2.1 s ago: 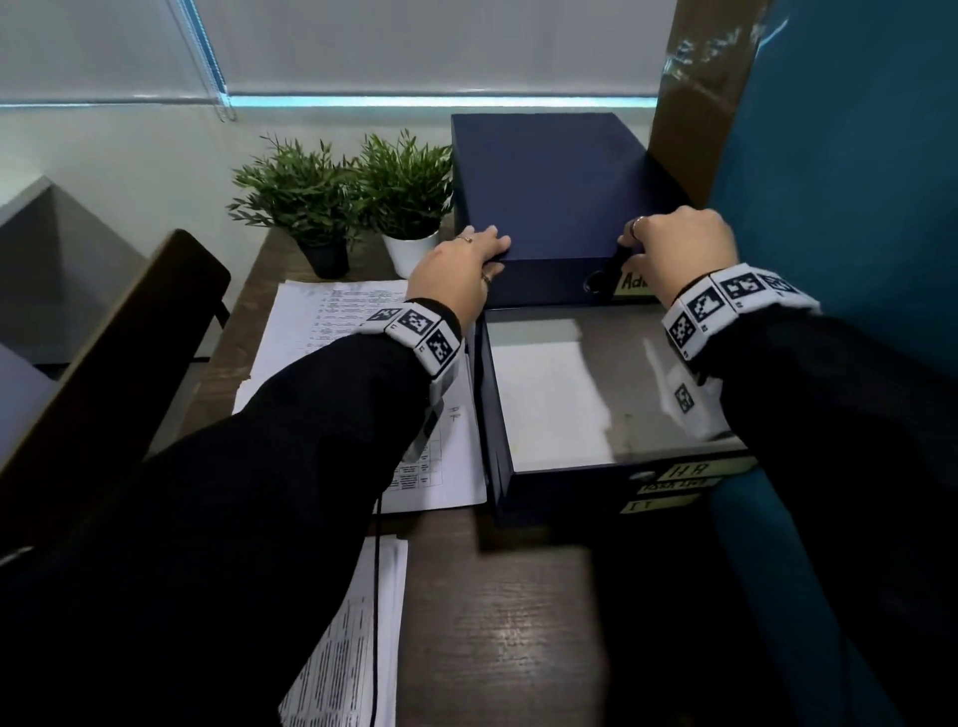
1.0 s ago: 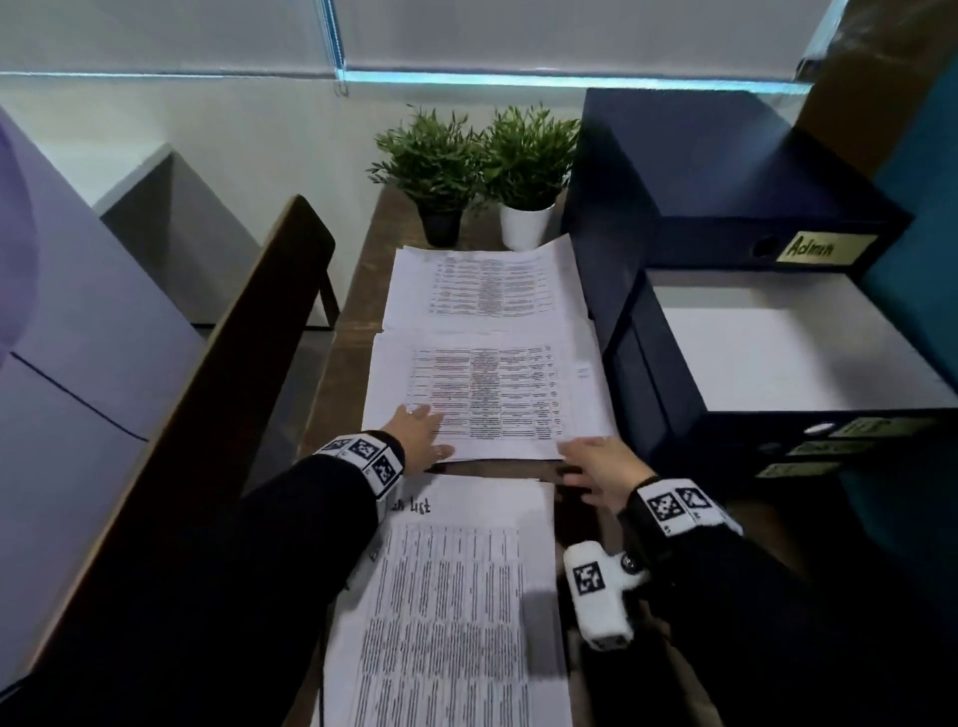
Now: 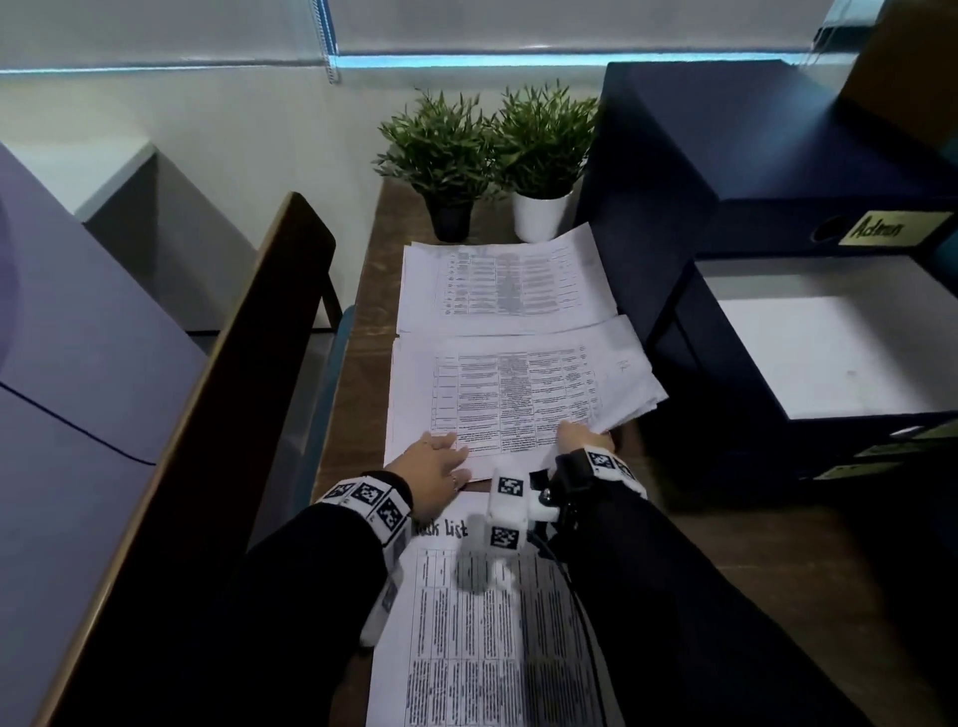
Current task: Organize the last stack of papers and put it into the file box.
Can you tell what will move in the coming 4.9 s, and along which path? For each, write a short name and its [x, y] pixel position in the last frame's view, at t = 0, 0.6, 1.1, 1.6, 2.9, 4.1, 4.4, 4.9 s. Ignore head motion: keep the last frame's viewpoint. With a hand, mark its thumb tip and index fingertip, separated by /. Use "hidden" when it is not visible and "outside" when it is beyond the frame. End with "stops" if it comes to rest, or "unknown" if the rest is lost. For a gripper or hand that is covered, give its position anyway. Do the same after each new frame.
paper stack marked HR: [512, 397] [577, 222] [584, 419] [598, 384] [594, 506] [608, 447] [621, 442] [652, 456]
left hand: [462, 472]/[465, 450] [494, 187]/[455, 141] [545, 447]/[514, 423] [569, 409]/[536, 379] [488, 531]/[455, 479] [576, 466]/[560, 416] [592, 480]/[558, 427] [552, 388]/[581, 420]
right hand: [567, 425]/[582, 432] [666, 256]/[658, 227] [649, 495]/[635, 432] [748, 361]/[926, 155] [765, 614]/[732, 533] [687, 515]/[696, 463] [696, 496]/[695, 455] outside

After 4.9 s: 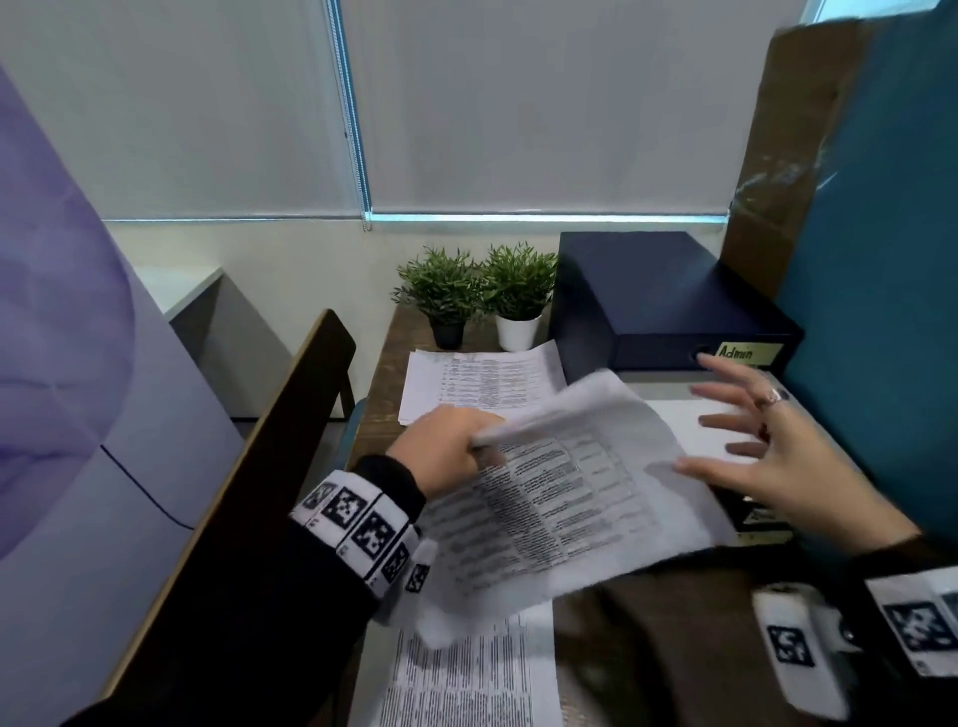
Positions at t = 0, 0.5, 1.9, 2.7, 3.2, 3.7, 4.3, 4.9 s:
paper stack marked HR: [557, 502] [678, 527] [712, 421] [703, 410] hidden hidden hidden hidden
paper stack marked Task list: [464, 682] [464, 682] [464, 682] [464, 682] [464, 682] [464, 682] [450, 722] [460, 726]
navy drawer labeled H.R: [696, 427] [696, 427] [696, 427] [777, 439] [703, 378] [665, 390] stops
left hand: [482, 449]/[495, 466] [524, 387]/[520, 377] [657, 479]/[669, 478] [651, 451]/[649, 377] [609, 383]/[629, 321] [610, 379]/[630, 326] [417, 554]/[413, 534] [415, 631]/[407, 623]
right hand: [684, 471]/[697, 348] [805, 530]/[776, 489] [756, 447]/[757, 444] [753, 452]/[761, 408] [731, 380]/[721, 321] [741, 346]/[737, 328] [611, 424]/[611, 409] [511, 665]/[528, 617]

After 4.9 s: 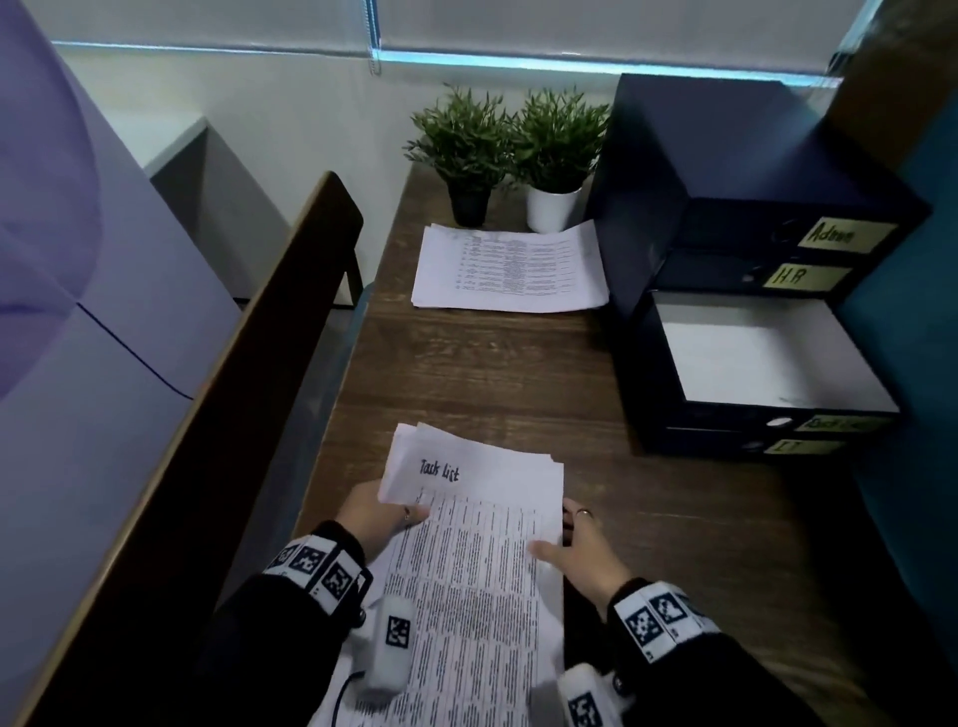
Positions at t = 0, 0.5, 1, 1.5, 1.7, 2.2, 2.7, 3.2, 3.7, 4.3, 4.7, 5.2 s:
paper stack marked Task list: [467, 592] [534, 355] [549, 379] [566, 395] [575, 366] [576, 374] [552, 433] [542, 441] [610, 484] [735, 448] [700, 503] [738, 511]
left hand: [429, 511]/[419, 503] [459, 302]/[450, 271] [493, 392]/[471, 355] [502, 333]/[560, 305] [516, 333]/[509, 327] [444, 366]/[425, 343] [433, 424]/[420, 387] [450, 381]/[444, 374] [539, 363]/[530, 345] [656, 460]/[625, 412] [625, 469]/[653, 429] [602, 396]/[602, 369]
right hand: [527, 550]/[545, 506] [624, 352]/[611, 324] [596, 418]/[601, 374] [702, 293]/[747, 121] [667, 331]/[687, 336] [706, 397]/[709, 371] [661, 474]/[665, 439] [707, 447]/[745, 402] [676, 420]/[667, 412] [914, 436]/[841, 391] [894, 460]/outside [875, 520]/[839, 496]

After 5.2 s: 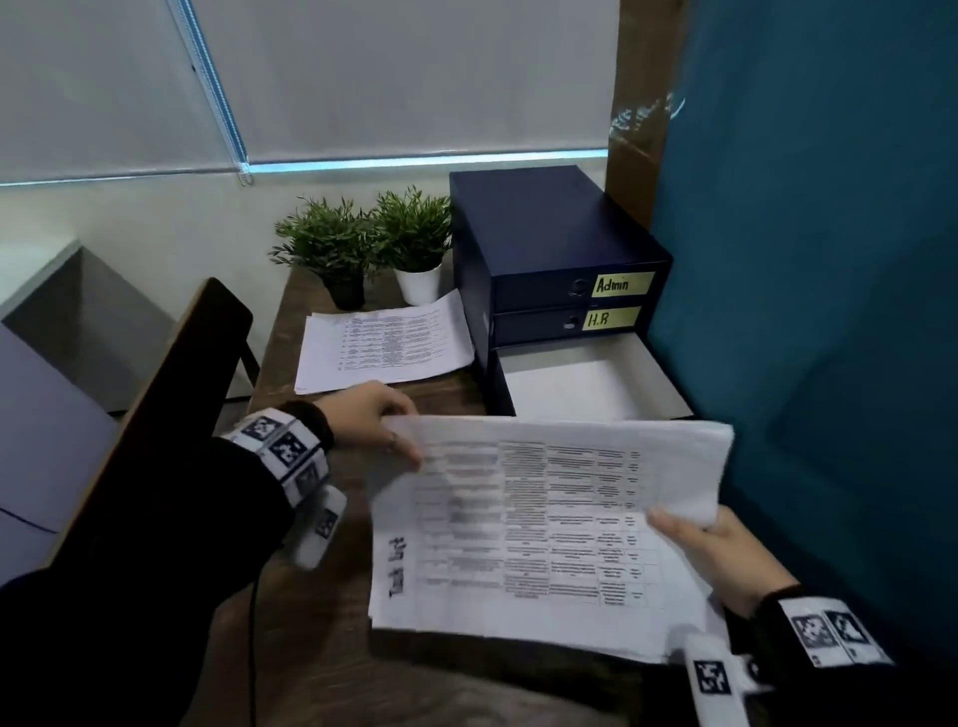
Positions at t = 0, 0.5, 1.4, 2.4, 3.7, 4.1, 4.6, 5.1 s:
paper stack marked Task list: [546, 532] [572, 486] [598, 403] [582, 389] hidden hidden hidden hidden
navy drawer labeled Task List: [591, 384] [591, 384] [591, 384] [599, 402] [578, 350] [563, 353] stops
left hand: [426, 458]/[421, 435] [477, 412]/[486, 393] [536, 311]/[526, 258] [544, 340]/[523, 262] [527, 334]/[522, 265] [380, 411]/[357, 384] [369, 403]/[354, 380] [333, 398]/[319, 378]
right hand: [646, 515]/[628, 500] [669, 499]/[653, 486] [643, 447]/[635, 429] [611, 433]/[628, 432] [547, 367]/[542, 359] [446, 388]/[457, 380] [437, 353]/[457, 367] [436, 389]/[447, 382]

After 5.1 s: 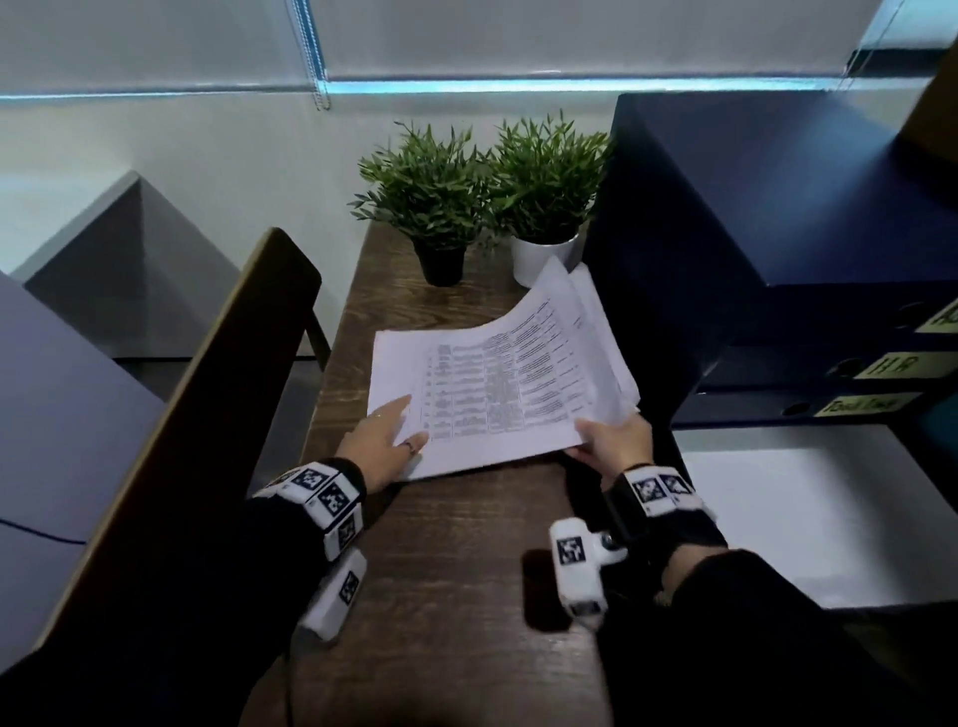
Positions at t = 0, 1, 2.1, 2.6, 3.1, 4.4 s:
paper stack marked IT: [501, 382] outside outside outside hidden outside
left hand: [429, 430]/[408, 392] [501, 671]/[468, 627] outside outside outside outside
right hand: [574, 429]/[586, 416] [749, 720]/[748, 663] outside outside outside unknown

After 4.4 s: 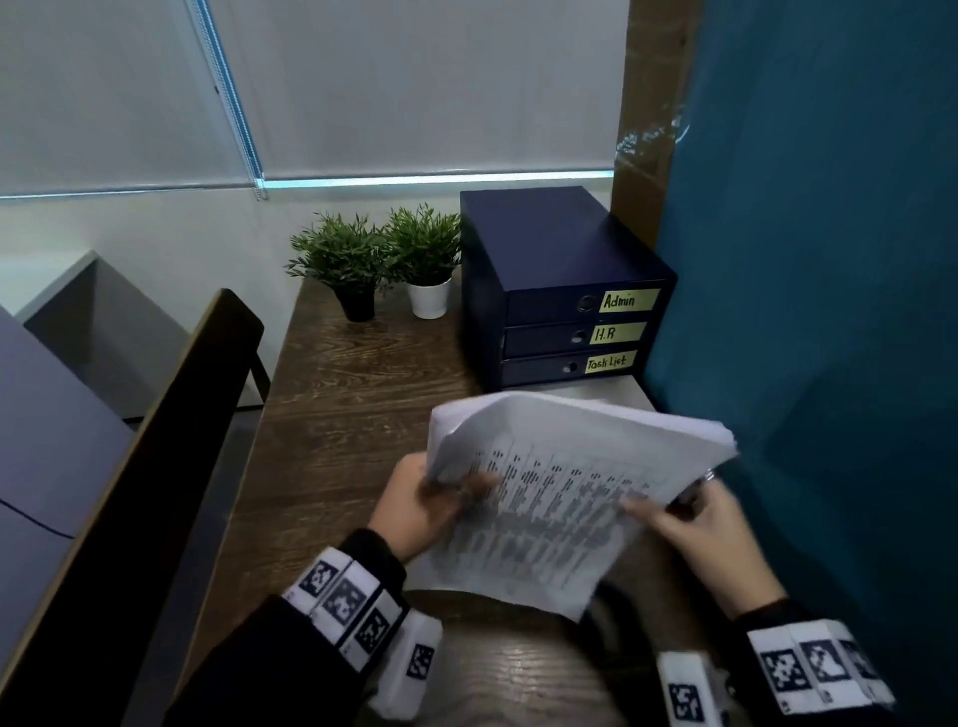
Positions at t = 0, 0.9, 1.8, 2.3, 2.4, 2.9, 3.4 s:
paper stack marked IT: [554, 502] [641, 473] [607, 433] [581, 422] [580, 424] [579, 417] hidden
navy drawer labeled I.T: [599, 393] [599, 393] [599, 393] [599, 393] [599, 393] [600, 409] [574, 371]
left hand: [504, 481]/[497, 465] [519, 439]/[514, 419] [541, 497]/[537, 458] [542, 525]/[543, 464] [542, 526]/[543, 464] [474, 602]/[450, 514] [473, 602]/[447, 512]
right hand: [624, 509]/[634, 462] [708, 517]/[690, 520] [664, 470]/[662, 457] [610, 443]/[613, 438] [607, 439]/[611, 436] [592, 478]/[598, 461] [558, 419]/[572, 391]

